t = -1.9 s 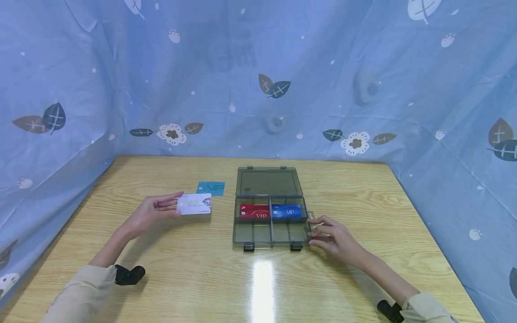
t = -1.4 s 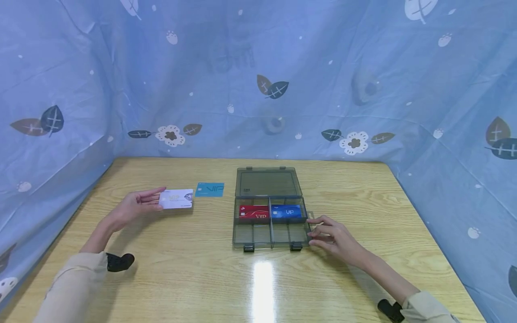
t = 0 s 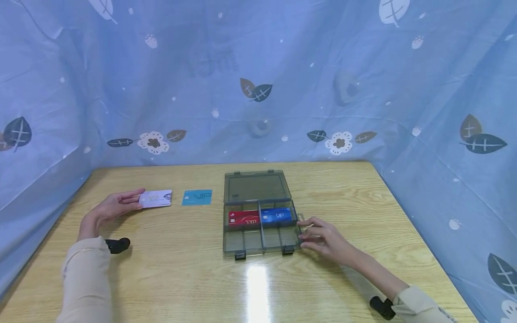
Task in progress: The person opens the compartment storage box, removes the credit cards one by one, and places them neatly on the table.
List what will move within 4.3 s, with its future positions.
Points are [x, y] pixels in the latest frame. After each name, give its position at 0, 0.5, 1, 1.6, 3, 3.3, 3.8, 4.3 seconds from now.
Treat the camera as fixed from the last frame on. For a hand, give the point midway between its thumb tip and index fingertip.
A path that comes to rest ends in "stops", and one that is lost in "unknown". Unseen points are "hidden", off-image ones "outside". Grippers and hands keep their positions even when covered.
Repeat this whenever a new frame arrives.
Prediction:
white card: [155, 199] [158, 198] [159, 198] [160, 198] stops
left hand: [141, 198] [145, 196] [146, 197] [149, 197] [158, 199] [157, 200] [155, 199] [153, 198]

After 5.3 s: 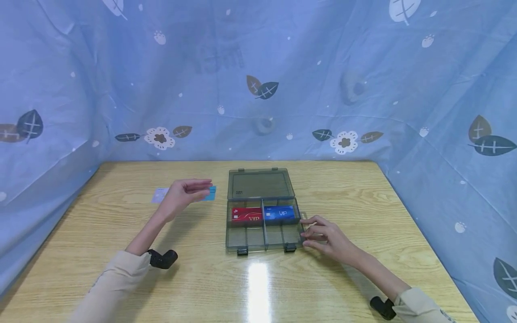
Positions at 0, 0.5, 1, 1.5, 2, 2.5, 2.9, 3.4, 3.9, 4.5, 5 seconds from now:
left hand: [210, 187] [241, 199] [265, 207] [272, 211] [269, 218] [268, 222] [270, 217] [271, 217] [273, 208] [273, 208] [272, 204]

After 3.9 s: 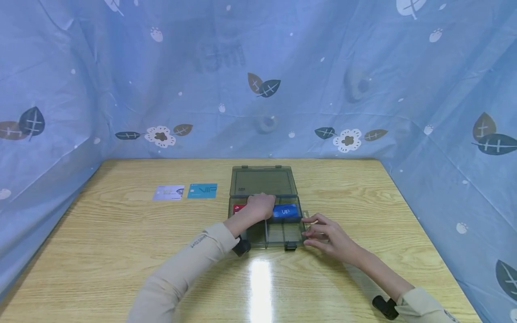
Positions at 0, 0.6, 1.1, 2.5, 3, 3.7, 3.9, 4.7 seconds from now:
dark blue VIP card: [283, 212] [282, 210] [279, 207] [284, 208] [281, 207] [263, 208] [258, 208] [241, 211]
left hand: [274, 207] [274, 208] [273, 204] [279, 206] [272, 206] [252, 205] [248, 206] [231, 209]

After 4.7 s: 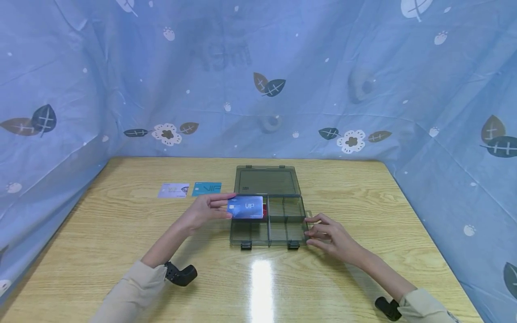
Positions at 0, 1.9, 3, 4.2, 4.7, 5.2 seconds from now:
dark blue VIP card: [246, 207] [201, 213] stops
left hand: [235, 206] [189, 210] [193, 215] stops

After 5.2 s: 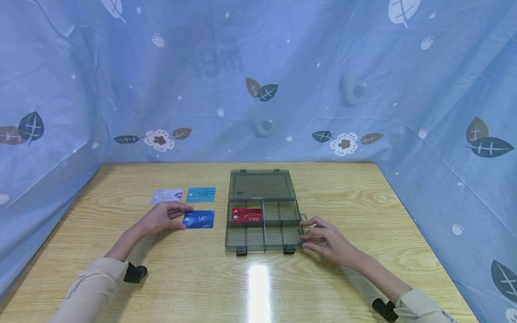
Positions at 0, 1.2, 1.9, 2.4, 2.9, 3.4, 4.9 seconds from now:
left hand: [189, 219] [208, 210] [225, 216] [229, 214] [233, 213] [237, 215] [240, 208]

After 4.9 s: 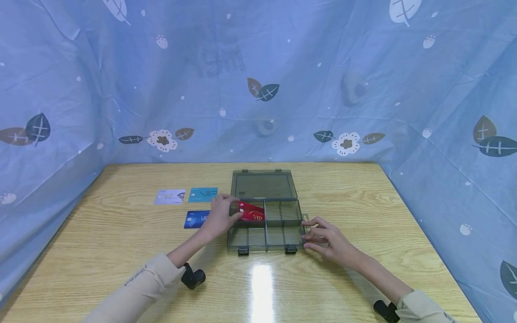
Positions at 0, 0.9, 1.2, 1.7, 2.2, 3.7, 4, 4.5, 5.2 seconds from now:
red VIP card: [251, 212] [245, 209] [241, 205] [229, 208] [212, 213] [162, 216] [160, 220] stops
left hand: [242, 208] [237, 207] [232, 205] [219, 206] [201, 211] [149, 217] [146, 219] [149, 218] [155, 218]

